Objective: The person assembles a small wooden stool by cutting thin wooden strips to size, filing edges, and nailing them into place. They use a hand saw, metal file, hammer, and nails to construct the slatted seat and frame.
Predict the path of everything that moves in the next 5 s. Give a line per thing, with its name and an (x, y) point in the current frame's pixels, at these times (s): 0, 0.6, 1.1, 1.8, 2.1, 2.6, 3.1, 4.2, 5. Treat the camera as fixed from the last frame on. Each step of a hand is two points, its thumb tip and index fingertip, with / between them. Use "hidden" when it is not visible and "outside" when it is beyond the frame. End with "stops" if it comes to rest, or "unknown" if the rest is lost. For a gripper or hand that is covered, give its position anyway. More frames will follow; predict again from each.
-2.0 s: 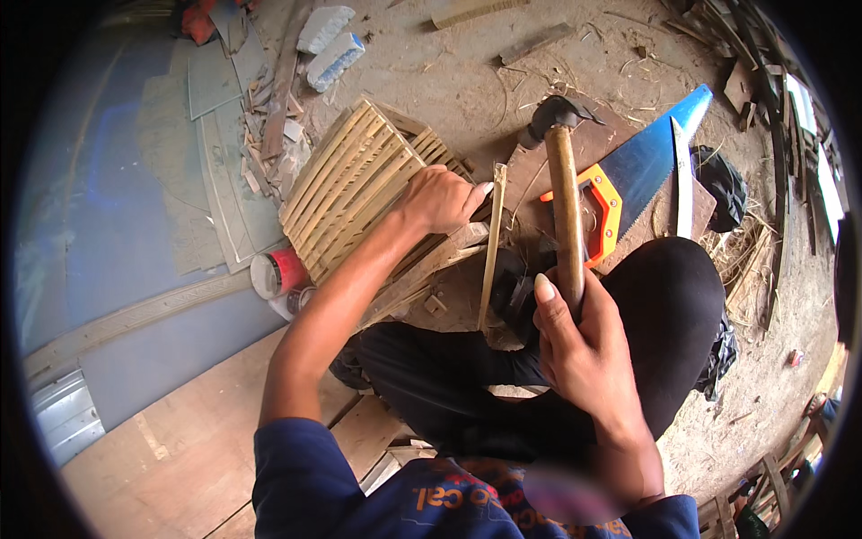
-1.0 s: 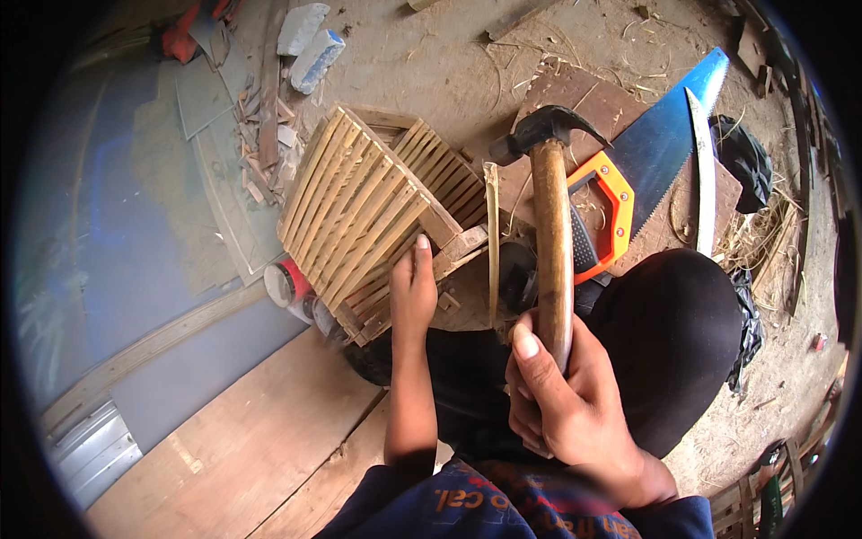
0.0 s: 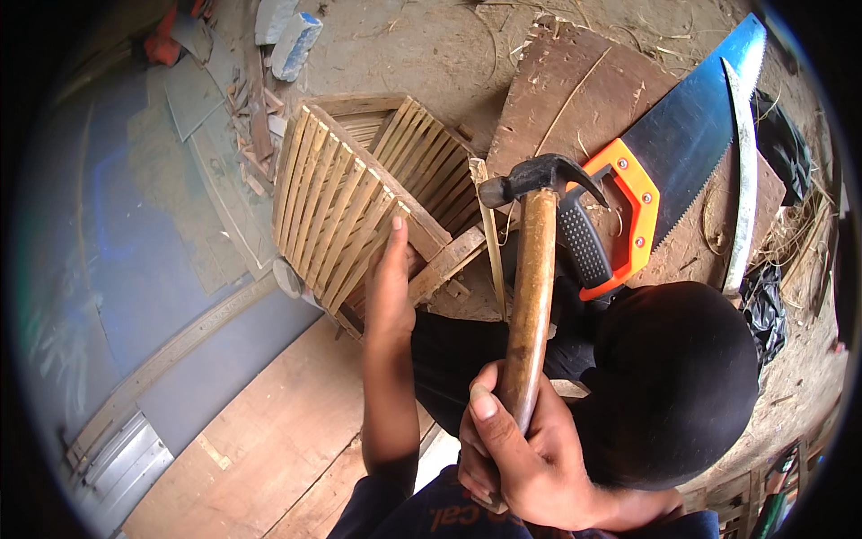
claw hammer with wooden handle: (536, 276) (503, 319) hidden (684, 265) (676, 277) stops
crumpled black plastic bag: (764, 313) (764, 313) (764, 313) (764, 313) (764, 313) (719, 335) (732, 330) (718, 334) (720, 331)
left hand: (398, 219)/(410, 219) (425, 212)/(437, 215) (404, 229)/(416, 220) (509, 457)/(543, 407) (682, 466)/(687, 445) (687, 454)/(690, 429) (710, 407)/(720, 387) (708, 360)/(707, 338) (710, 358)/(709, 338)
right hand: (477, 394)/(481, 401) (471, 388)/(482, 365) (742, 399)/(784, 347) (647, 326)/(673, 313) (719, 356)/(736, 370) (736, 324)/(729, 317) (680, 364)/(715, 357) (737, 356)/(745, 346) (749, 326)/(762, 318)

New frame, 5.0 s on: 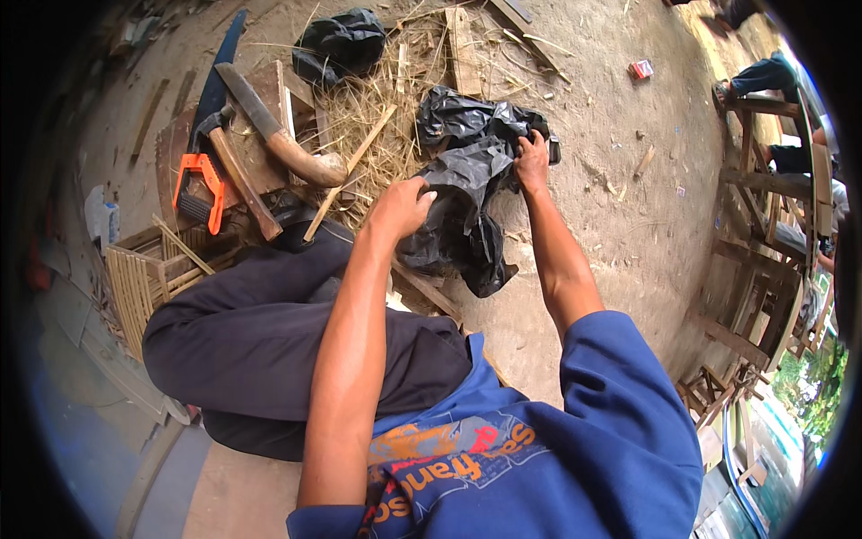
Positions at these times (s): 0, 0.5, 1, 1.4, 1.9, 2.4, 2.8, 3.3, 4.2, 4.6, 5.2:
claw hammer with wooden handle: (237, 172) (237, 172) (237, 172) (237, 172) (236, 151) (202, 98) (109, 185) (191, 246) (145, 296) (153, 299) (152, 301)
crumpled black plastic bag: (474, 182) (473, 178) (461, 189) (428, 158) stops
small metal nail: hidden hidden (509, 125) (377, 111) (86, 328) (159, 261) (165, 270) (166, 283) hidden hidden hidden
left hand: (434, 194)/(424, 187) (431, 191)/(422, 187) (448, 172)/(442, 159) (361, 111)/(360, 108) (91, 328)/(87, 316) (156, 265)/(159, 262) (164, 274)/(165, 272) (165, 285)/(167, 285) (172, 274)/(169, 269) (171, 277)/(167, 275) (170, 279)/(168, 281)
right hand: (519, 156)/(521, 138) (522, 141)/(522, 142) (507, 130)/(499, 134) (394, 108)/(377, 109) (262, 181)/(272, 152) (249, 124)/(257, 104) (146, 261)/(173, 218) (208, 299)/(216, 284) (179, 319)/(174, 292) (191, 320)/(185, 293) (197, 328)/(180, 295)

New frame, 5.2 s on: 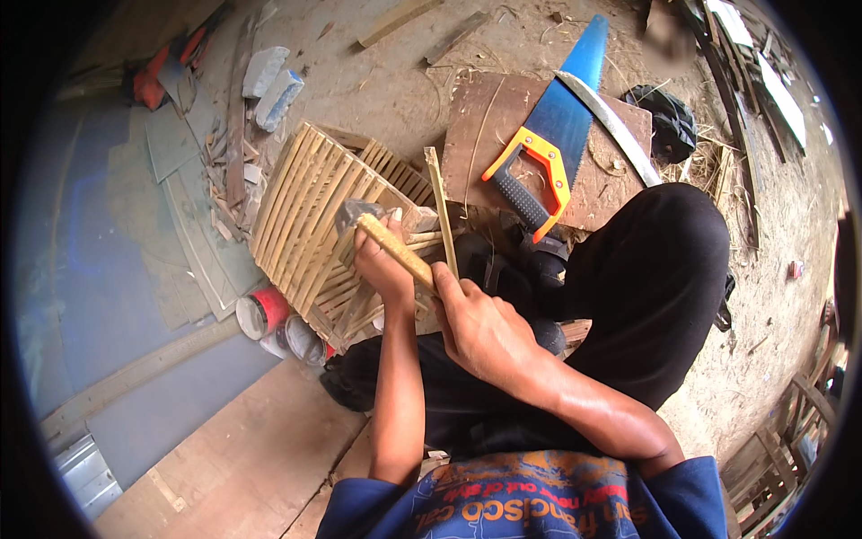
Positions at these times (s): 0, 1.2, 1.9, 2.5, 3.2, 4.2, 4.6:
claw hammer with wooden handle: (395, 249) (383, 260) (398, 251) (401, 249) (405, 243) (381, 261) (409, 248)
left hand: (391, 219)/(383, 218) (375, 203)/(373, 220) (375, 200)/(373, 210) (345, 198)/(381, 196) (338, 201)/(384, 198) (350, 192)/(393, 201) (384, 194)/(385, 198)

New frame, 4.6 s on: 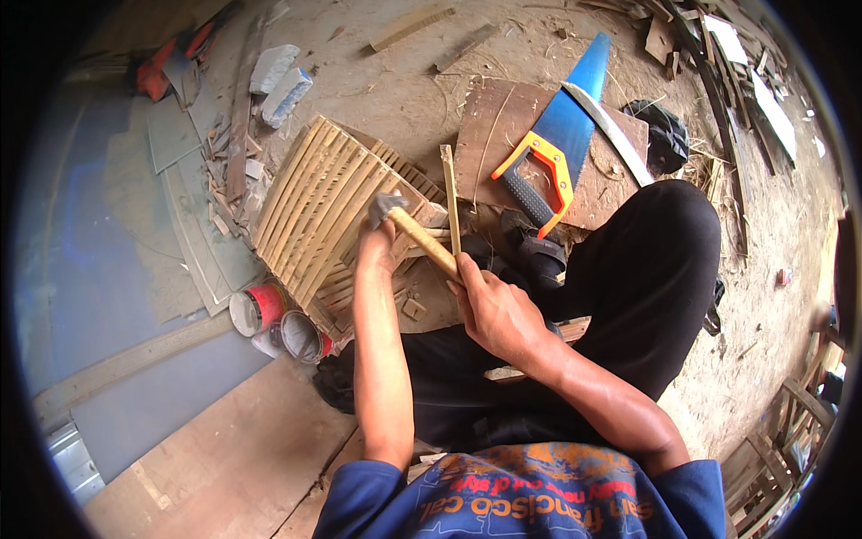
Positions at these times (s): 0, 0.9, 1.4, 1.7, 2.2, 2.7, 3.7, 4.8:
claw hammer with wooden handle: (422, 239) (459, 199) (452, 223) (446, 220) (451, 208) (446, 212) (459, 190) (464, 216)
left hand: (392, 192)/(392, 196) (397, 183)/(394, 179) (402, 182)/(408, 180) (407, 179)/(419, 178) (408, 172)/(410, 171) (379, 169)/(416, 182) (379, 171)/(420, 197) (422, 176)/(428, 205)
right hand: (459, 294)/(462, 259) (481, 263)/(488, 238) (477, 274)/(479, 249) (470, 270)/(474, 250) (472, 261)/(479, 250) (472, 259)/(484, 252) (479, 248)/(491, 243) (487, 257)/(498, 252)

